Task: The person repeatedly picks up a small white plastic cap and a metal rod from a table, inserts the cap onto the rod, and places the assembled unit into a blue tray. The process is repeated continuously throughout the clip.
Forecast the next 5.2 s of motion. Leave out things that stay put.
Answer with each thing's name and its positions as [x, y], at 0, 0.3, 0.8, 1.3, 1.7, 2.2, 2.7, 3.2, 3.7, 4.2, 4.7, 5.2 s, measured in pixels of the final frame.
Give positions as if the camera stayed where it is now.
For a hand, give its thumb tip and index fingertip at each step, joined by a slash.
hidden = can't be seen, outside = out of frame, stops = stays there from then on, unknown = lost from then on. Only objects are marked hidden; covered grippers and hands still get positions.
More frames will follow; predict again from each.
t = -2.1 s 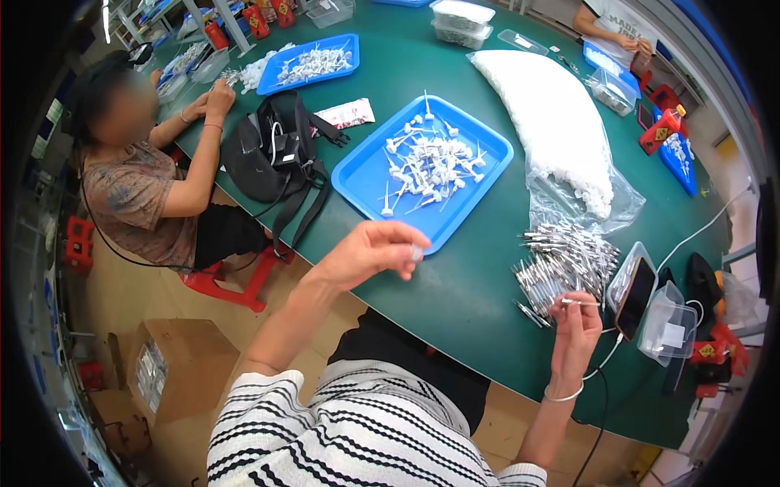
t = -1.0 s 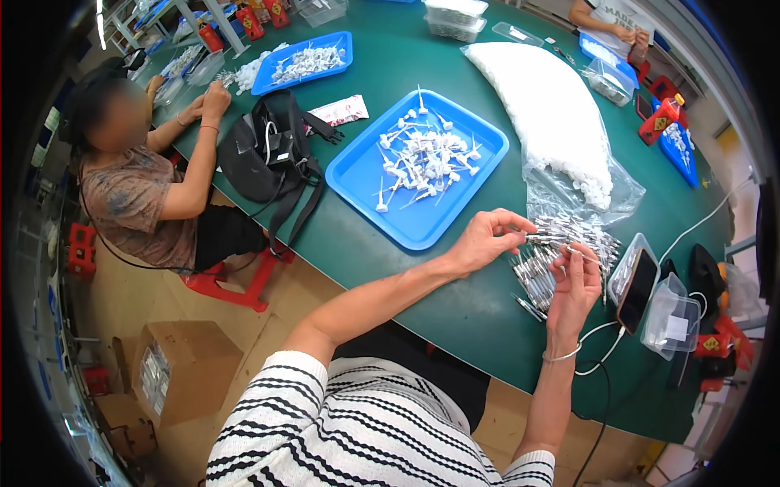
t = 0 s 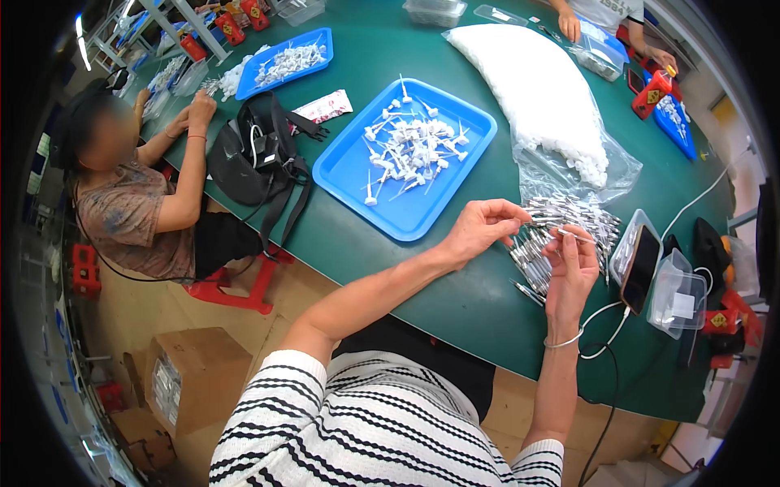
thin metal rod: [575, 236] [570, 239] [568, 238] [567, 238] [558, 234] [560, 236] [560, 240] stops
right hand: [571, 238]/[568, 227] [566, 237]/[563, 229] [564, 237]/[561, 227] [563, 239]/[561, 229] [556, 238]/[552, 226] [553, 239]/[552, 228] [549, 240]/[549, 233] stops

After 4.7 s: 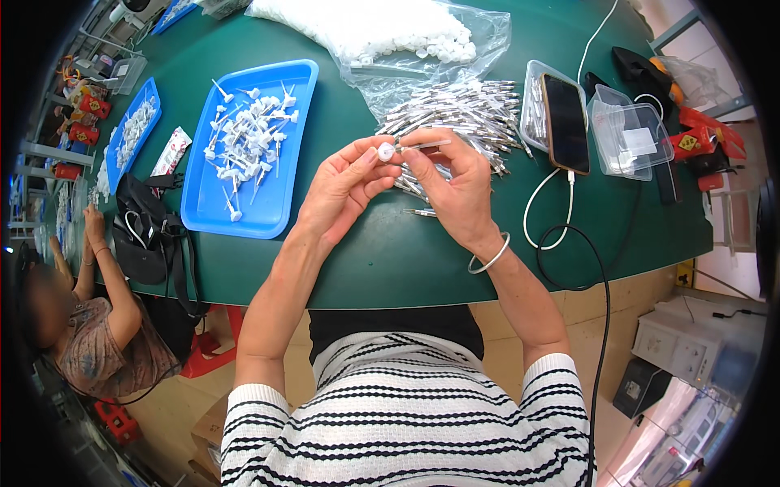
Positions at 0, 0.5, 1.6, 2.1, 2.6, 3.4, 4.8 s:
thin metal rod: [423, 145] [422, 147] [420, 148] [414, 152] [415, 153] [402, 163] hidden
left hand: [372, 149]/[391, 140] [375, 150]/[392, 143] [377, 152]/[393, 143] [376, 154]/[391, 144] [378, 153]/[381, 135] [379, 165]/[383, 148] [389, 176]/[385, 157]
right hand: [409, 154]/[409, 145] [408, 155]/[407, 145] [413, 158]/[411, 150] [406, 163]/[402, 154] [410, 156]/[407, 146] [405, 167]/[409, 167] [401, 168]/[392, 173]

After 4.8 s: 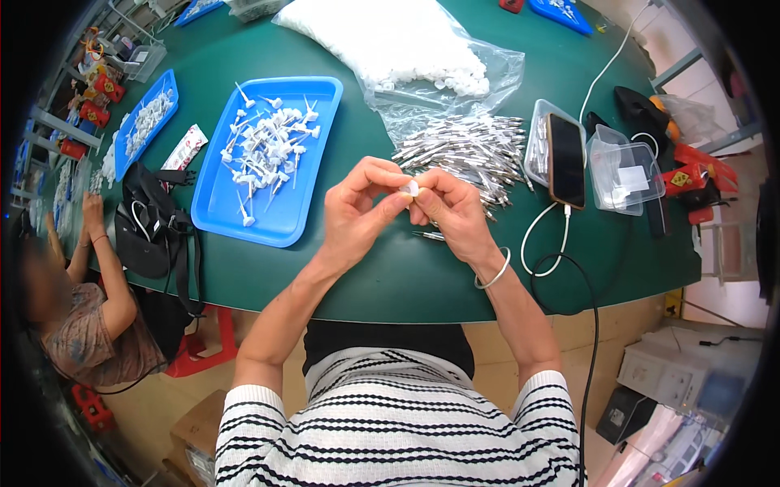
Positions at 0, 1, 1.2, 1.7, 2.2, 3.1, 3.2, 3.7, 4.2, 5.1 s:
small white plastic cap: [413, 189] [412, 183] [410, 185] [411, 184] [410, 184] [406, 192] [404, 193] [406, 191] [407, 193] [322, 135]
left hand: [407, 201]/[405, 182] [398, 187]/[399, 184] [394, 182]/[394, 181] [402, 192]/[398, 189] [399, 185]/[397, 185] [395, 192]/[389, 184] [392, 189]/[389, 185] [389, 180]/[386, 178] [394, 185]/[391, 185] [311, 129]/[313, 143]
right hand: [418, 194]/[409, 197] [419, 191]/[419, 179] [417, 193]/[417, 181] [419, 193]/[421, 182] [417, 195]/[421, 187] [413, 204]/[415, 192] [412, 203]/[414, 192] [413, 202]/[414, 190] [414, 204]/[415, 191] [446, 161]/[448, 144]

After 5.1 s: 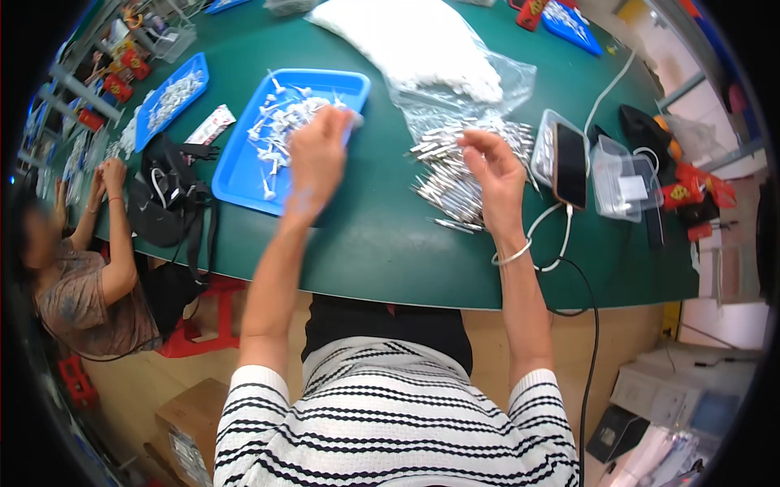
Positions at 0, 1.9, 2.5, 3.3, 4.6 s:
thin metal rod: hidden hidden [507, 142] [491, 144] [489, 149]
left hand: [346, 112]/[345, 127] [440, 144]/[444, 137] [458, 92]/[452, 90] [414, 152]/[419, 145] [422, 163]/[427, 153]
right hand: [465, 152]/[467, 138] [459, 184]/[465, 180] [501, 146]/[502, 147] [479, 146]/[476, 143] [482, 152]/[479, 146]

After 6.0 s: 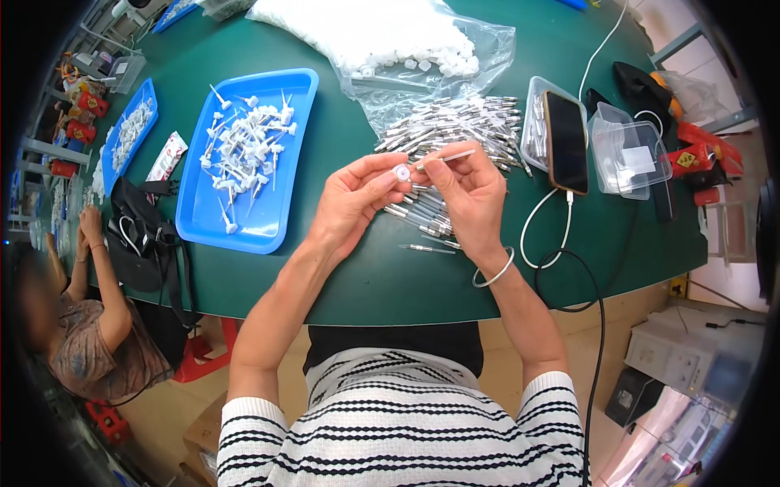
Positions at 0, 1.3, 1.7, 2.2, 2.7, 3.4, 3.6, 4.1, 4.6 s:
thin metal rod: [446, 158] [438, 168] [434, 170] stops
right hand: [432, 163]/[435, 158] [419, 174]/[429, 170] stops

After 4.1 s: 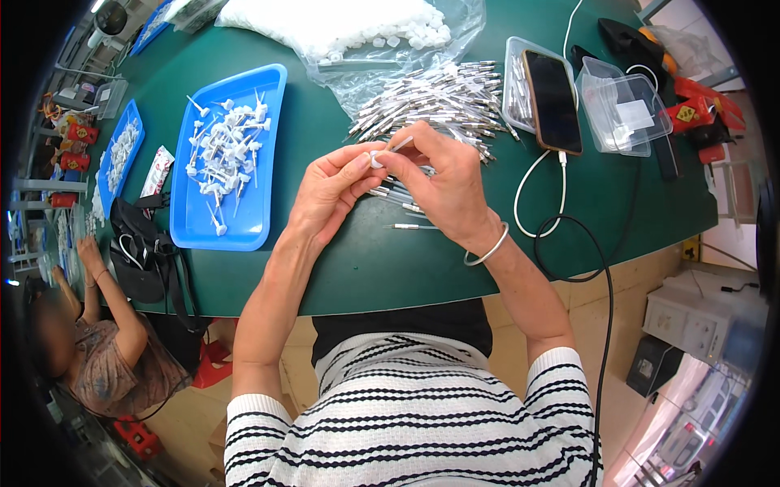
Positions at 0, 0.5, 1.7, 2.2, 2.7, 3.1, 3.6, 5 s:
thin metal rod: [399, 146] [400, 142] [405, 134] [403, 134] [414, 139] [395, 157] [394, 158] hidden
left hand: [366, 155]/[380, 145] [366, 154]/[383, 149] [367, 154]/[381, 147] [368, 154]/[381, 147] [369, 153]/[374, 138] [377, 162]/[374, 138] [374, 164]/[378, 147] [375, 170]/[373, 152]
right hand: [386, 155]/[398, 150] [389, 153]/[401, 149] [388, 148]/[402, 150] [386, 149]/[403, 151] [400, 144]/[401, 135] [401, 160]/[405, 152] [398, 160]/[411, 161] [397, 159]/[399, 170]

